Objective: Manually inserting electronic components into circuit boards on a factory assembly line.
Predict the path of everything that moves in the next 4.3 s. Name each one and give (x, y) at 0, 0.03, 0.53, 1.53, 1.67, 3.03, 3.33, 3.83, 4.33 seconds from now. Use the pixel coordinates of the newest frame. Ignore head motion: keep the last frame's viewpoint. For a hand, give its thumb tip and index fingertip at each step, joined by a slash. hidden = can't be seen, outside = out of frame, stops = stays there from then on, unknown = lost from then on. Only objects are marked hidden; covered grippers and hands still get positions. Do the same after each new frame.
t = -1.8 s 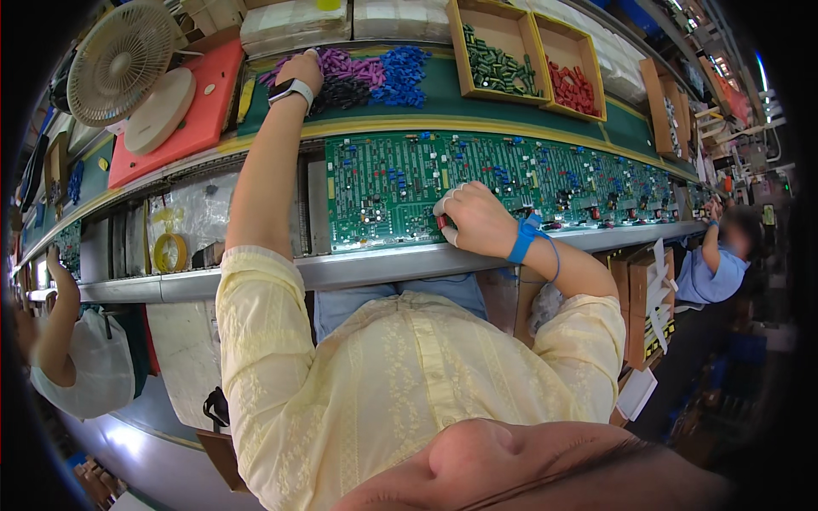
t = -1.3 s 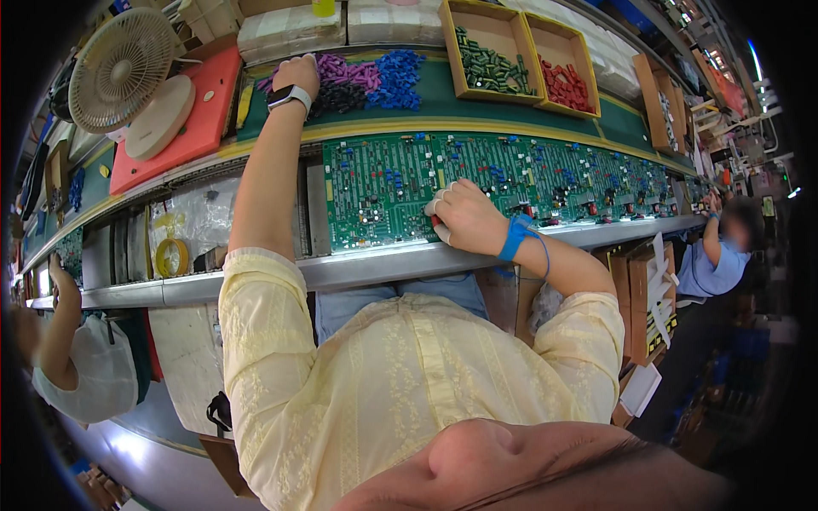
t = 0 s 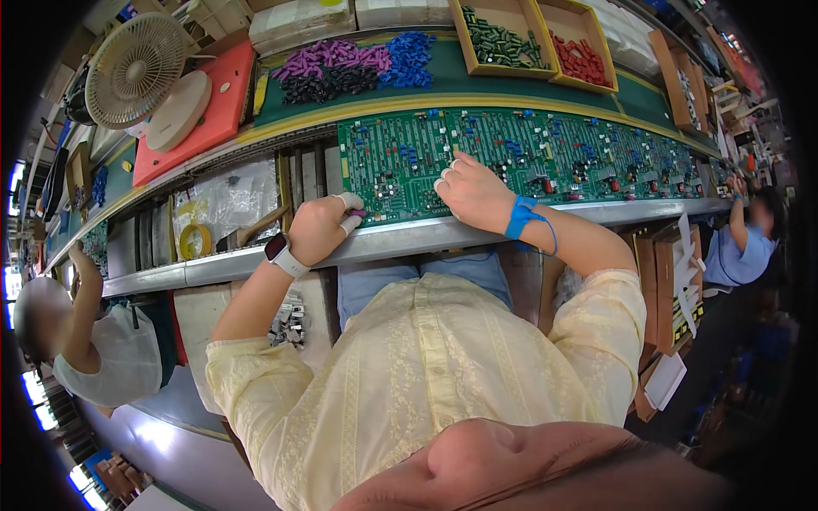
purple capacitor: (359, 213) (361, 215) hidden hidden (375, 221) stops
dark green capacitor: hidden hidden hidden hidden hidden (469, 65) (416, 136) (411, 163) (410, 164)
dark green capacitor: hidden hidden hidden hidden hidden hidden (403, 138) (383, 173) (392, 177)
left hand: (357, 219)/(359, 208) (357, 219)/(359, 208) (356, 221)/(361, 216) (356, 227)/(364, 222) (359, 228)/(365, 223) (396, 162)/(401, 143) (416, 148)/(411, 121) (381, 179)/(381, 167) (390, 182)/(389, 173)
right hand: (452, 194)/(452, 192) (452, 193)/(453, 192) (503, 87)/(504, 75) (497, 55)/(495, 42) (497, 53)/(498, 39) (475, 66)/(465, 59) (424, 143)/(410, 136) (419, 166)/(405, 158) (416, 166)/(413, 162)

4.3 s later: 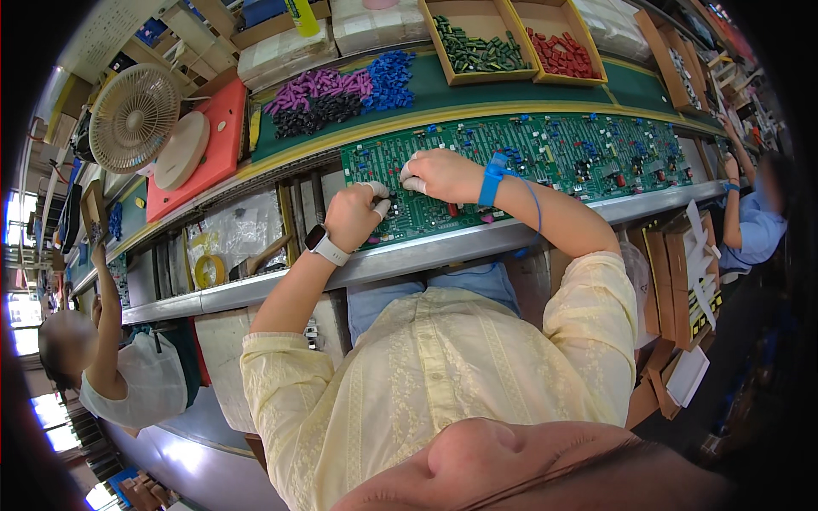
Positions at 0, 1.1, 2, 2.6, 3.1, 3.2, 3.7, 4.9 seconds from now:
left hand: (386, 204)/(385, 195) (388, 203)/(386, 195) (381, 205)/(380, 196) (366, 211)/(373, 194) (249, 330)/(244, 326) (282, 339)/(278, 334) (297, 346)/(293, 339) (361, 238)/(364, 229)
right hand: (409, 186)/(407, 182) (407, 187)/(405, 185) (608, 294)/(614, 291) (596, 284)/(597, 283) (605, 279)/(604, 276) (605, 279)/(604, 276) (603, 278)/(605, 274) (587, 247)/(579, 227)

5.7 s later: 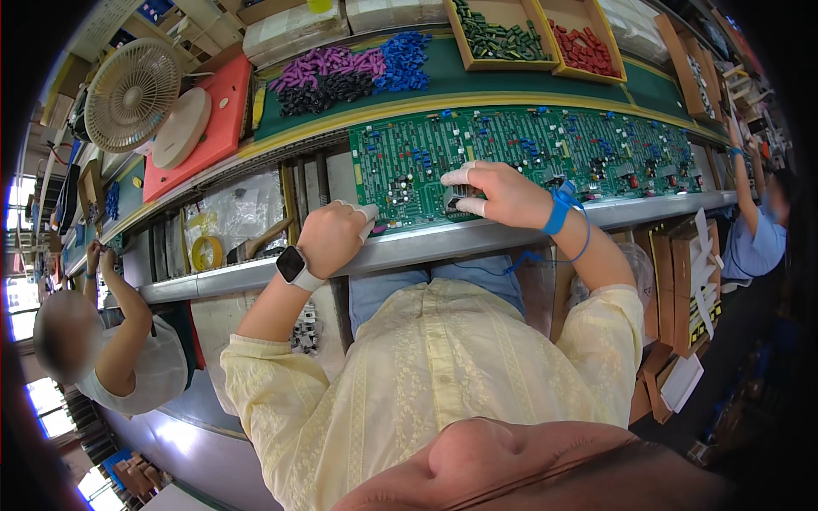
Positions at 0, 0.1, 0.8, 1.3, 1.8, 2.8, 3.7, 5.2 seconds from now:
black and silver block component: (455, 199) (455, 196) (454, 181) (448, 182) (446, 183) (457, 188) hidden hidden
left hand: (368, 227)/(370, 215) (369, 227)/(372, 213) (368, 224)/(369, 215) (367, 222)/(370, 216) (370, 223)/(370, 213) (345, 206)/(354, 190) (301, 179)/(305, 169) (309, 198)/(312, 181)
right hand: (462, 207)/(447, 181) (461, 204)/(446, 178) (456, 195)/(444, 171) (449, 195)/(435, 173) (449, 196)/(434, 172) (365, 256)/(382, 237) (375, 155)/(390, 150) (318, 159)/(320, 151)

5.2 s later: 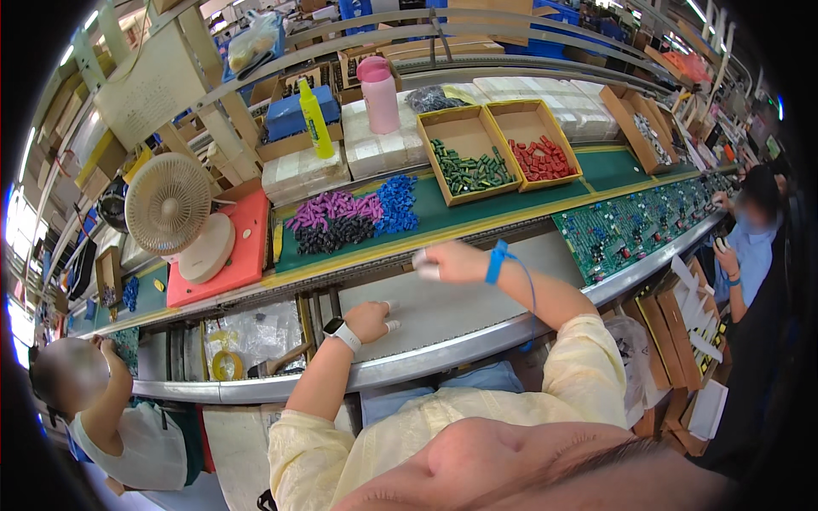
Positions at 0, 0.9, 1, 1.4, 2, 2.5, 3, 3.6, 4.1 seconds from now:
right hand: (422, 272)/(419, 265) (397, 173)/(402, 177) (409, 160)/(410, 168) (400, 177)/(408, 184) (394, 167)/(404, 181) (403, 177)/(407, 180) (429, 219)/(425, 208) (428, 227)/(424, 217) (431, 228)/(425, 217)

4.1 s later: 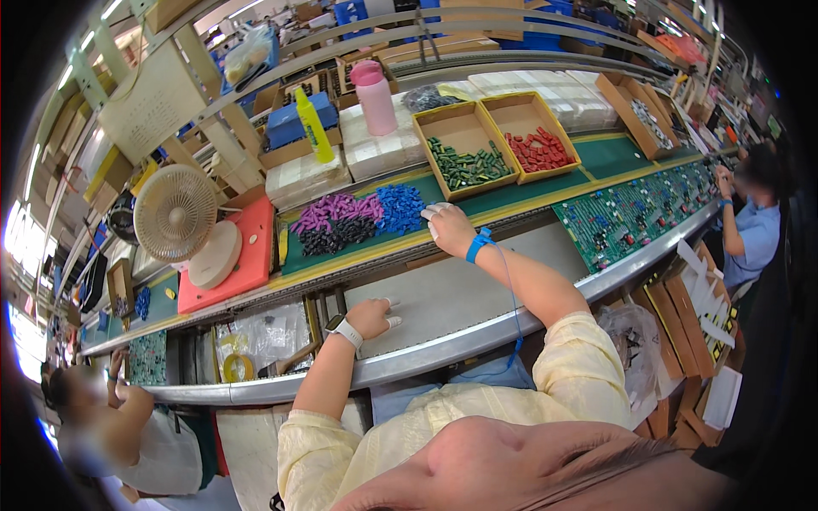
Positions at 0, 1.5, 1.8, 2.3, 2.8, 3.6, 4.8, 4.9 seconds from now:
green circuit board: hidden (247, 344) (259, 340) (309, 327) (396, 300) stops
green circuit board: hidden (201, 355) (207, 349) (246, 339) (315, 316) stops
small blue capacitor: hidden hidden hidden hidden (428, 214) (408, 281) stops
small blue capacitor: hidden hidden hidden hidden hidden (403, 224) (393, 281) (396, 283)
left hand: (397, 320)/(394, 303) (202, 377)/(196, 361) (214, 379)/(207, 355) (248, 374)/(247, 348) (322, 345)/(333, 325) (406, 233)/(400, 222) (393, 286)/(391, 280) (395, 288)/(393, 283)
right hand: (432, 224)/(425, 214) (441, 219)/(432, 208) (438, 219)/(429, 209) (436, 216)/(426, 211) (428, 222)/(426, 214) (416, 283)/(409, 281) stops

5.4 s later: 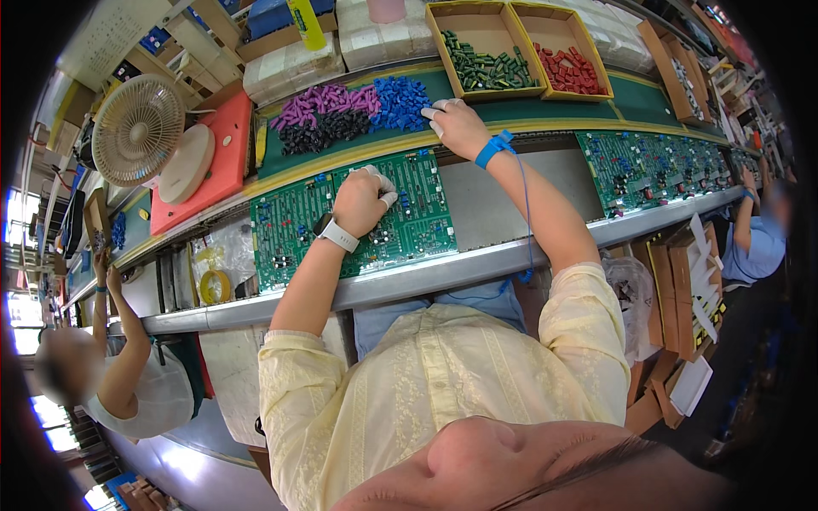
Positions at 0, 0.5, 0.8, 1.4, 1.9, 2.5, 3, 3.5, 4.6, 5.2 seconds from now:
small blue capacitor: hidden (426, 121) (424, 116) (388, 184) (391, 186) hidden hidden hidden hidden hidden
small black capacitor: hidden hidden (315, 146) (375, 204) (382, 210) (383, 214) (387, 217) (385, 219) hidden hidden
purple capacitor: hidden hidden hidden hidden hidden hidden hidden hidden (280, 118) (305, 159)
left hand: (392, 197)/(388, 194) (342, 155)/(337, 151) (317, 151)/(311, 144) (372, 210)/(369, 197) (380, 215)/(379, 209) (381, 218)/(380, 212) (385, 222)/(384, 215) (381, 221)/(381, 218) (269, 122)/(273, 119) (315, 162)/(311, 155)
right hand: (432, 121)/(427, 115) (429, 127)/(431, 120) (426, 123)/(426, 120) (394, 186)/(392, 182) (395, 190)/(396, 187) (474, 82)/(472, 75) (495, 79)/(493, 67) (505, 74)/(493, 64) (506, 76)/(500, 59) (561, 81)/(566, 75)

